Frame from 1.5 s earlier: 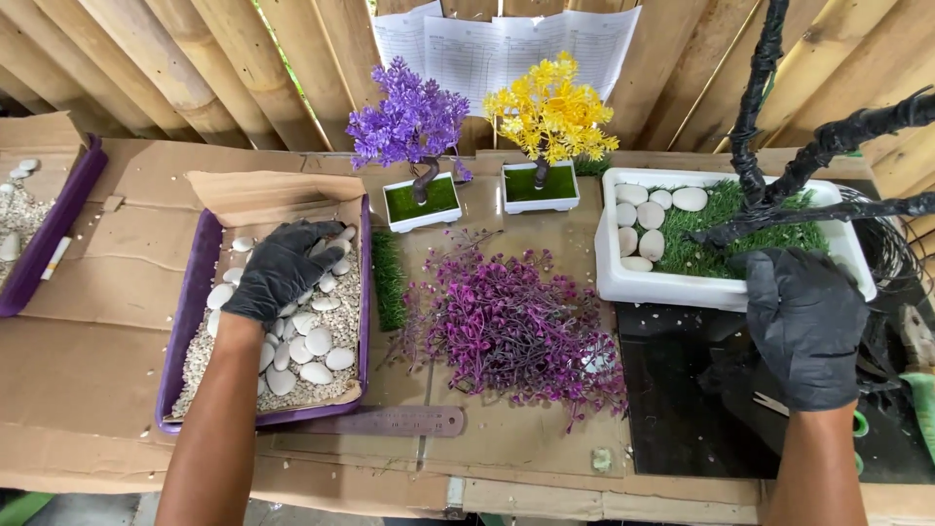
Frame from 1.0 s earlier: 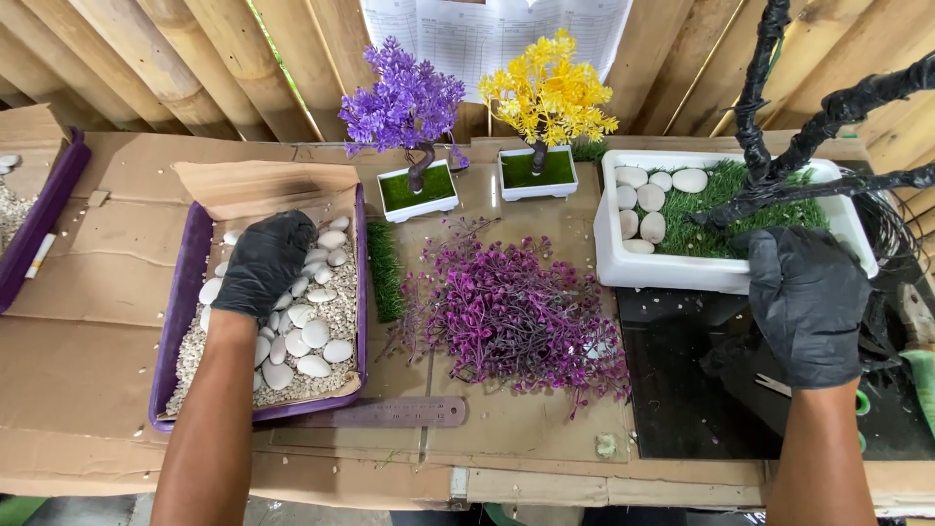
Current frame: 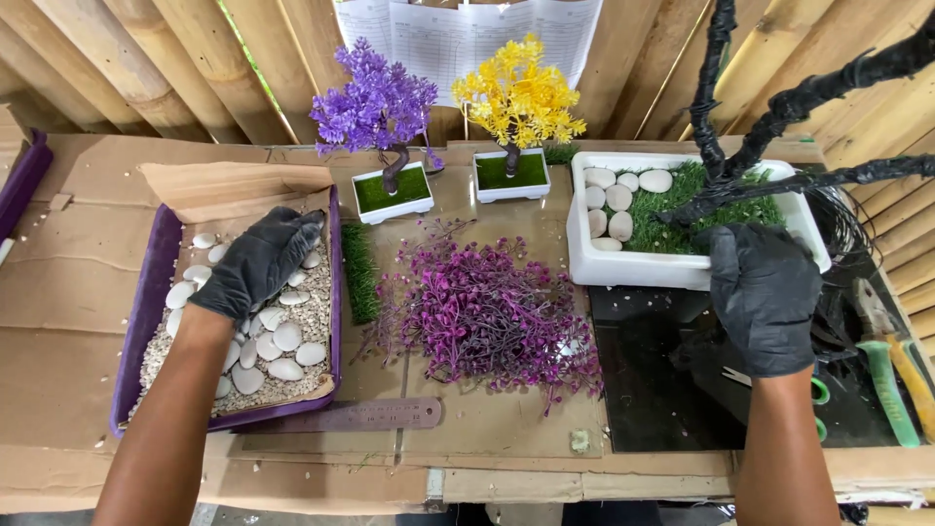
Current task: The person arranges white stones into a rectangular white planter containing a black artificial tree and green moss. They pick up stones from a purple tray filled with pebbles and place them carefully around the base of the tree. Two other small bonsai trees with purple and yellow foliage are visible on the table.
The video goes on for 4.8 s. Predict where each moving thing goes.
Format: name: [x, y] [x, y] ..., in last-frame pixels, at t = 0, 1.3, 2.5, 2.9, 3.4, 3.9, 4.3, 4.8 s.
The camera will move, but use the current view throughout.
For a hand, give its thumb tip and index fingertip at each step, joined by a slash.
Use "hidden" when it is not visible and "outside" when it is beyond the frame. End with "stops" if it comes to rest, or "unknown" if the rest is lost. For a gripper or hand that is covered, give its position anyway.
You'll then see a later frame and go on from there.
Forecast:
purple tray of pebbles: [237, 310] [237, 310] [237, 310] [237, 310] [237, 310] [263, 313] [299, 337] [298, 331]
large oval white stone: hidden hidden [293, 235] [231, 222] [235, 262] [256, 272] [266, 291] [300, 321]
left hand: [312, 238]/[322, 218] [330, 259]/[312, 233] [304, 239]/[292, 238] [238, 219]/[235, 235] [248, 258]/[236, 267] [269, 270]/[260, 277] [288, 293]/[280, 299] [307, 318]/[297, 320]
right hand: [720, 235]/[706, 239] [728, 234]/[728, 253] [729, 239]/[720, 242] [732, 255]/[729, 242] [339, 418]/[342, 395] [354, 407]/[372, 398] [401, 389]/[415, 389] [389, 384]/[392, 348]

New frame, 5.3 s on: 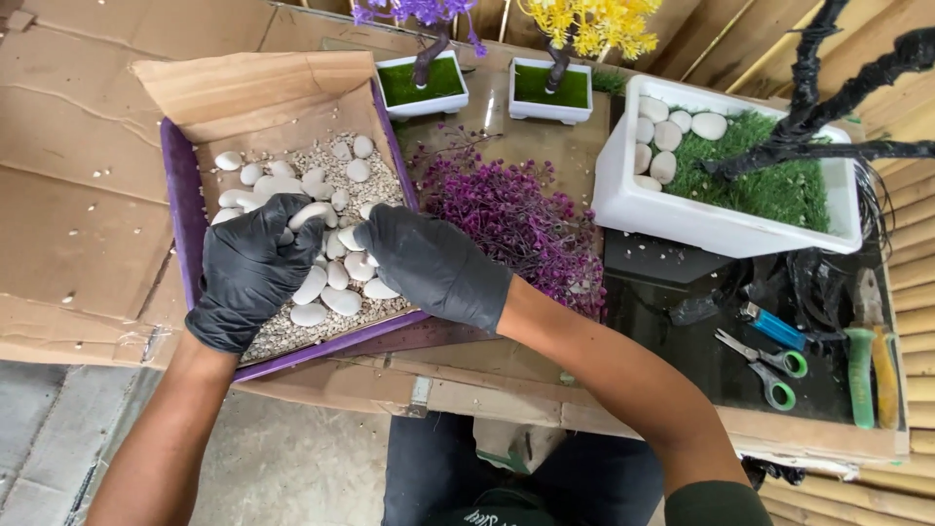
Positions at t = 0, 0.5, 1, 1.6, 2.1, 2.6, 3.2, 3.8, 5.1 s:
large oval white stone: [310, 215] [309, 211] [319, 211] [454, 121] [731, 125] [727, 127] [738, 123] [715, 145] [720, 150]
small white stone: [371, 212] [389, 223] [680, 256] hidden hidden hidden hidden hidden hidden
left hand: [317, 210]/[310, 206] [314, 217]/[308, 209] [324, 219]/[311, 186] [466, 134]/[443, 110] [730, 129]/[723, 110] [740, 113]/[704, 101] [765, 93]/[745, 89] [731, 134]/[699, 120] [733, 151]/[718, 117]
right hand: [371, 266]/[359, 236] [391, 226]/[382, 198] [685, 262]/[655, 250] [891, 148]/[883, 137] [817, 116]/[819, 103] [785, 116]/[772, 106] [793, 136]/[783, 151] [825, 144]/[824, 116] [766, 157]/[775, 131]

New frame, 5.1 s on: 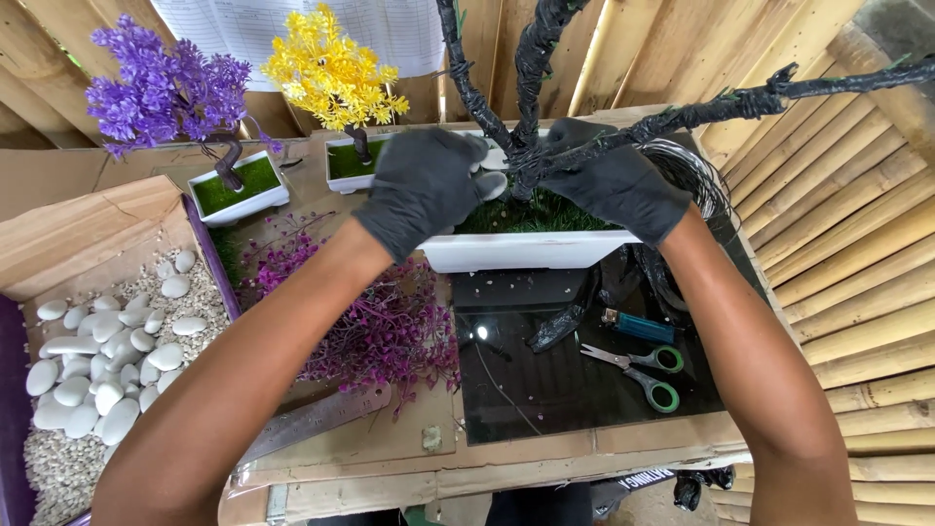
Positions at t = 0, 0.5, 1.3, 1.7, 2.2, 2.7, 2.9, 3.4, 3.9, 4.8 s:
oval white stone: hidden hidden hidden hidden hidden hidden hidden [446, 224] [523, 220] hidden
left hand: [500, 182]/[481, 154] [491, 151]/[482, 156] [520, 210]/[498, 193] [490, 188]/[478, 183] [475, 181]/[472, 172] [416, 153]/[441, 128] [420, 150]/[450, 151] [422, 160]/[477, 174] [491, 226]/[498, 212] [501, 241]/[510, 213]
right hand: [546, 177]/[545, 153] [557, 183]/[564, 161] [546, 189]/[552, 166] [548, 181]/[558, 171] [549, 184]/[564, 174] [555, 200]/[553, 184] [482, 246]/[478, 214] [447, 233]/[444, 204] [522, 226]/[522, 204] [520, 213]/[523, 202]

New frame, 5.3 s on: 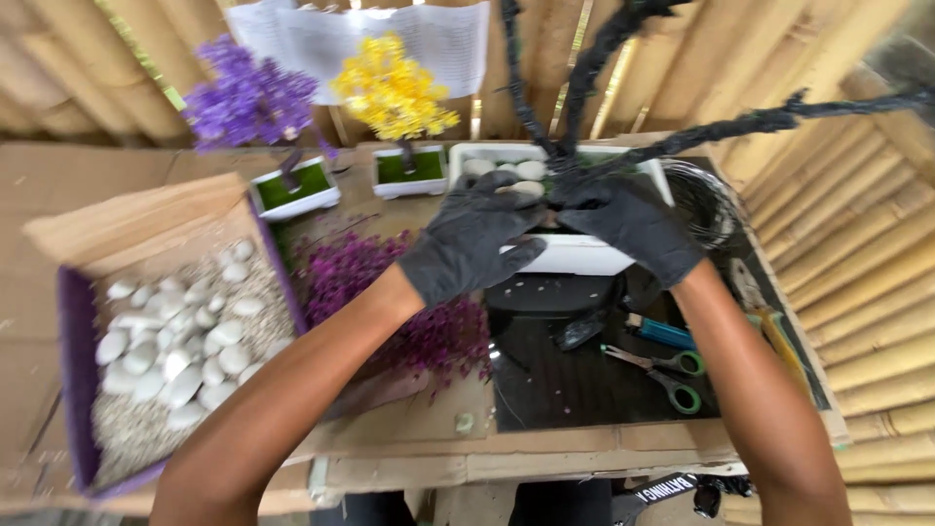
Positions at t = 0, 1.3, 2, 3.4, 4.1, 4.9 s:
purple tray of pebbles: [175, 336] [175, 336] [177, 339] [158, 343] stops
handful of white stones: hidden hidden hidden [133, 327] [59, 304] [143, 303]
left hand: [543, 248]/[547, 215] [159, 381]/[152, 358] [135, 396]/[114, 355] [153, 328]/[134, 305] [88, 293]/[84, 263] [165, 298]/[157, 282]
right hand: [545, 211]/[548, 196] [397, 365]/[381, 336] [274, 366]/[280, 347] [197, 332]/[181, 310] [236, 278]/[210, 272] [217, 297]/[207, 289]

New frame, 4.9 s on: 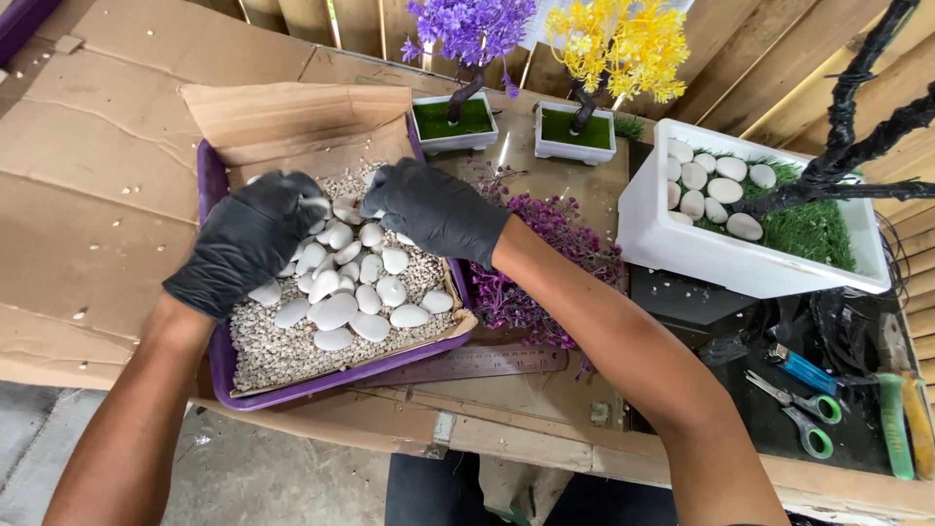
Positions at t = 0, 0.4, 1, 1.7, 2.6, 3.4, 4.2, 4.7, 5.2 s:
handful of white stones: [304, 207] [234, 205] [214, 183] [241, 247] [171, 257] [293, 285] [331, 314] [138, 267] [234, 269]
few white stones: hidden hidden hidden hidden hidden hidden [389, 229] [372, 280] [379, 251]
left hand: [327, 208]/[319, 188] [243, 177]/[261, 180] [230, 170]/[251, 175] [262, 248]/[228, 249] [159, 194]/[172, 223] [311, 286]/[306, 253] [360, 322]/[328, 304] [102, 225]/[143, 216] [251, 243]/[267, 253]
right hand: [378, 221]/[367, 209] [400, 197]/[396, 195] [421, 177]/[390, 185] [409, 193]/[395, 198] [352, 254]/[329, 257] [339, 248]/[348, 242] [356, 236]/[361, 237] [373, 293]/[359, 282] [405, 266]/[379, 251]

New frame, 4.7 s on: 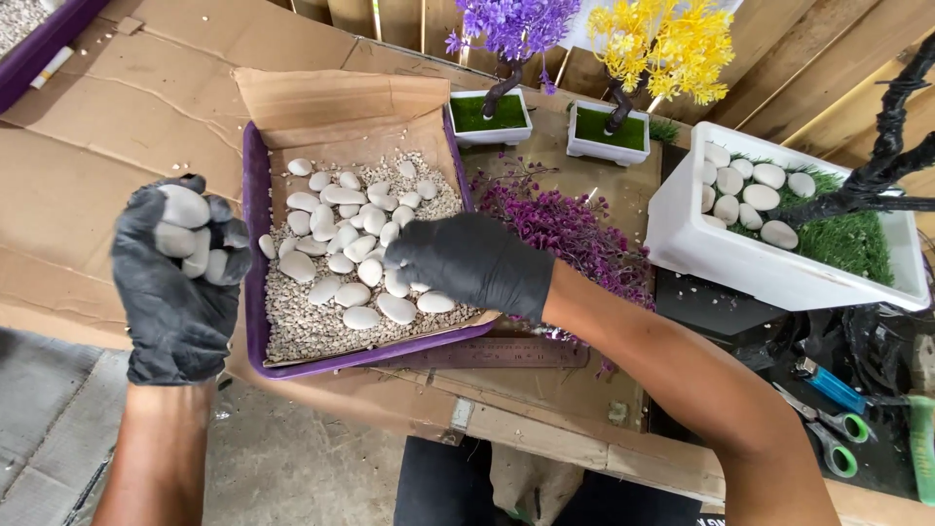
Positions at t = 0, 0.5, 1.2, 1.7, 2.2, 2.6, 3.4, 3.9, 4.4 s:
handful of white stones: [190, 234] [275, 242] [329, 234] [264, 212] [264, 208] [320, 208] [330, 196] [308, 196] [363, 204]
few white stones: [402, 263] [410, 235] [378, 201] [380, 198] [380, 187] [353, 197] [381, 185] [395, 174] [396, 197]
left hand: [161, 192]/[197, 186] [293, 218]/[306, 229] [347, 245]/[340, 207] [297, 204]/[288, 206] [289, 201]/[282, 183] [331, 208]/[334, 185] [350, 172]/[337, 174] [336, 190]/[326, 195] [384, 211]/[370, 190]
right hand: [402, 275]/[389, 264] [434, 251]/[410, 235] [383, 203]/[387, 196] [377, 195]/[375, 176] [383, 205]/[381, 183] [361, 207]/[359, 196] [380, 204]/[360, 171] [388, 189]/[376, 159] [399, 201]/[379, 178]

